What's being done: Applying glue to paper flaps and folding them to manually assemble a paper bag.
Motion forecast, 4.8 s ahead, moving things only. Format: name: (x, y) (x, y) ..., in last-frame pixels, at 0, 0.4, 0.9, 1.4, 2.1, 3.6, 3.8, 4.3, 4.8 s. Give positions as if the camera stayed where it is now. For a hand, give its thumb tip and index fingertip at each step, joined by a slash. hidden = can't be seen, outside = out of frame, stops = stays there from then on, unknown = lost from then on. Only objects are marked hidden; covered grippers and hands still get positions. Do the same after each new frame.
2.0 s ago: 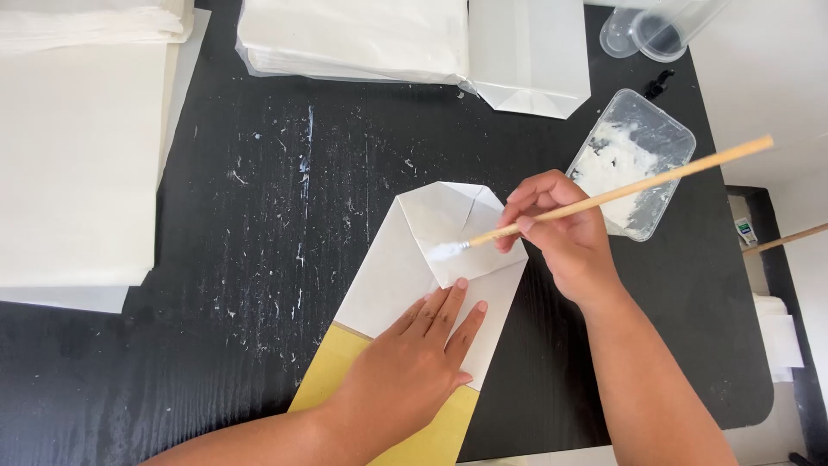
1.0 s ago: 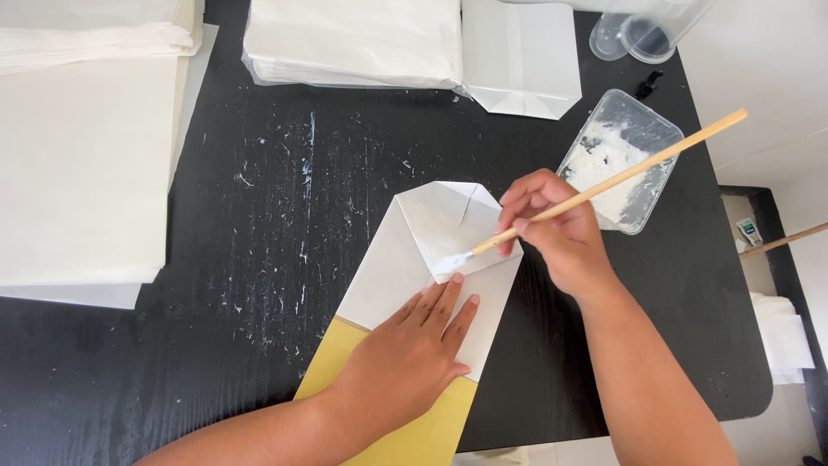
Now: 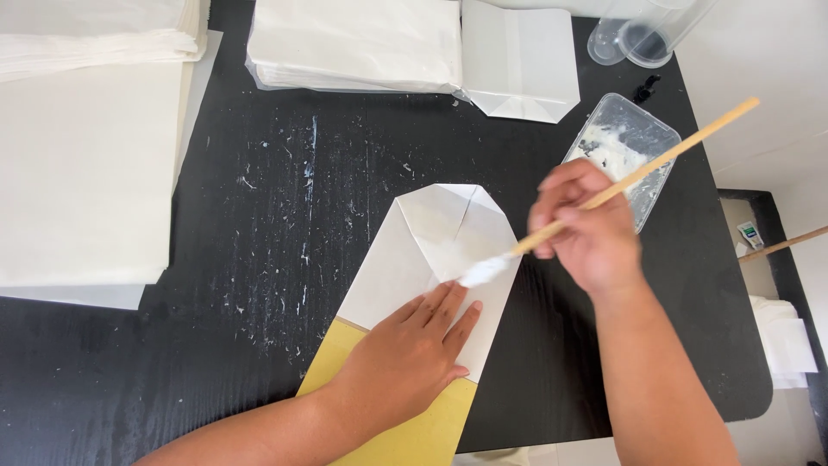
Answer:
long wooden glue brush: (611, 192) (622, 171) (600, 166) (587, 172) (577, 205) (553, 182) (567, 177) (586, 179) (591, 180)
left hand: (468, 372)/(475, 305) (430, 288)/(423, 236) (419, 283)/(414, 209) (403, 277)/(385, 174) (392, 276)/(407, 225) (396, 271)/(405, 248) stops
right hand: (553, 216)/(545, 191) (582, 172)/(579, 159) (561, 166)/(556, 159) (554, 169)/(546, 168) (529, 205)/(528, 199) (491, 196)/(496, 189) (498, 190)/(503, 183) (514, 184)/(519, 177) (512, 187)/(517, 180)

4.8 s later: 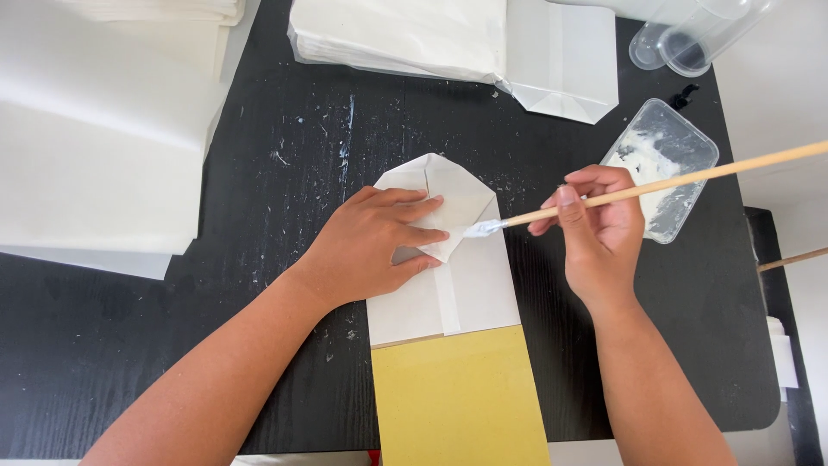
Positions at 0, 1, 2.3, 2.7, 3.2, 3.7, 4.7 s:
long wooden glue brush: (649, 188) (639, 198) (650, 198) (636, 200) (644, 200) (614, 186) (742, 156)
right hand: (565, 188)/(569, 181) (558, 198)/(565, 183) (567, 207)/(569, 181) (553, 213)/(554, 186) (560, 208)/(562, 184) (542, 195)/(546, 185) (713, 149)/(728, 138)

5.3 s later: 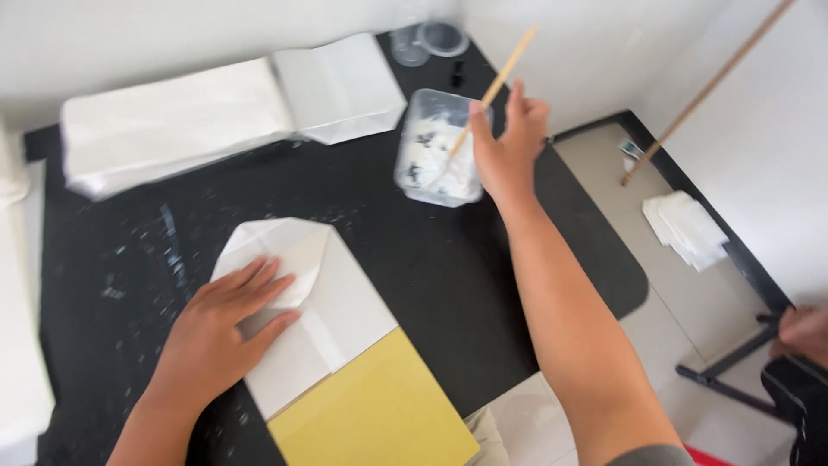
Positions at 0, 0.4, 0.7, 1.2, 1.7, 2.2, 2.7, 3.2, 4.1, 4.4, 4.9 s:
left hand: (291, 322)/(291, 277) (272, 309)/(256, 272) (268, 308)/(264, 266) (260, 286)/(273, 260) (254, 284)/(253, 264) (250, 279)/(245, 263) (258, 278)/(272, 255) (261, 311)/(260, 274) (244, 311)/(253, 286) (224, 320)/(250, 288) (220, 327)/(253, 291)
right hand: (477, 108)/(519, 82) (323, 293)/(291, 259) (308, 288)/(271, 258) (299, 287)/(273, 260) (292, 275)/(273, 253) (283, 271)/(269, 235) (276, 262)/(272, 233) (295, 293)/(281, 256) (280, 296)/(269, 258) (299, 294)/(288, 239) (295, 292)/(279, 231)

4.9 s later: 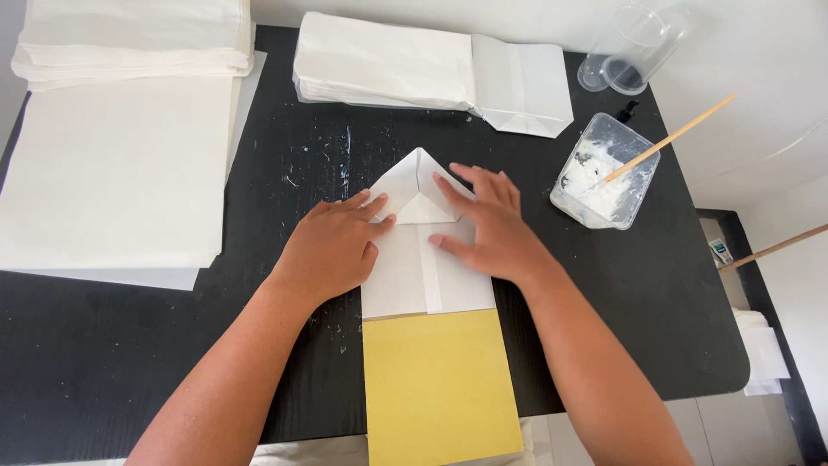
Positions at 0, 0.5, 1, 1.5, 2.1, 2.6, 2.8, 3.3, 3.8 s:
left hand: (363, 243)/(392, 226) (363, 242)/(391, 225) (366, 243)/(392, 224) (359, 244)/(392, 224) (366, 230)/(379, 219) (382, 237)/(387, 229) (381, 235)/(388, 229) (379, 236)/(386, 233) (388, 232)/(385, 219)
right hand: (430, 241)/(433, 185) (465, 216)/(447, 176) (420, 238)/(414, 209) (419, 252)/(410, 220) (434, 249)/(428, 216) (449, 224)/(441, 200) (424, 246)/(417, 210) (416, 249)/(413, 212) (411, 236)/(407, 204)

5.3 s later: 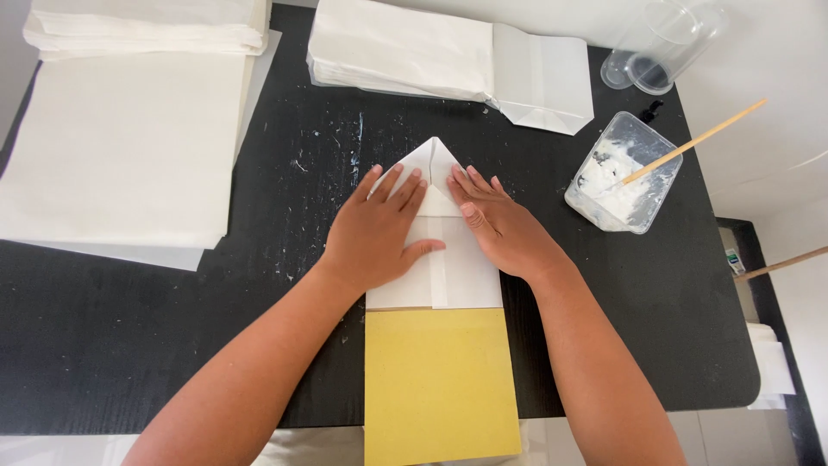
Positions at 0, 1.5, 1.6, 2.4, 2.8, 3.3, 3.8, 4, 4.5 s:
long wooden glue brush: (684, 148) (684, 148) (684, 148) (678, 155) (727, 137) (764, 138) (761, 143) (751, 140) (785, 146)
left hand: (445, 246)/(422, 187) (403, 233)/(400, 214) (395, 229)/(393, 213) (403, 214)/(392, 215) (414, 243)/(415, 197) (410, 244)/(412, 204) stops
right hand: (464, 200)/(442, 181) (447, 224)/(442, 196) (464, 215)/(459, 184) (663, 153)/(671, 150) (711, 141)/(719, 122) (735, 144)/(729, 132) (744, 145)/(737, 139) (728, 146)/(723, 139) (733, 157)/(749, 140)

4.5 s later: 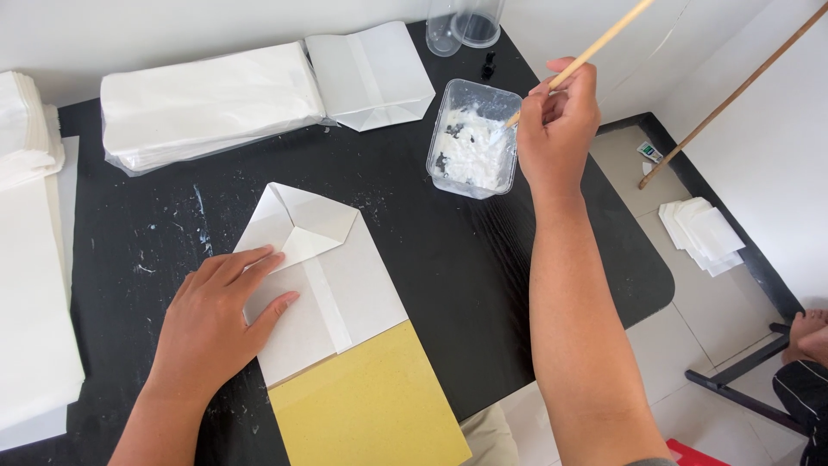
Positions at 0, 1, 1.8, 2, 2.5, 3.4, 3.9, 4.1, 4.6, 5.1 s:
long wooden glue brush: (572, 67) (641, 81) (431, 154) (412, 167) (367, 175) (367, 175) (368, 179) (372, 173) (370, 179) (360, 188)
white paper bag with yellow card insert: (336, 347) (337, 345) (350, 381) stops
left hand: (288, 298)/(277, 256) (292, 284)/(261, 230) (369, 309)/(337, 246) (373, 312)/(338, 243) stops
right hand: (542, 92)/(545, 72) (580, 87)/(595, 66) (390, 176)/(392, 149) (361, 194)/(364, 172) (308, 210)/(318, 203) (310, 200)/(320, 195) (303, 216)/(315, 207) (311, 202)/(318, 197) (306, 213)/(316, 204) (296, 221)/(302, 215)

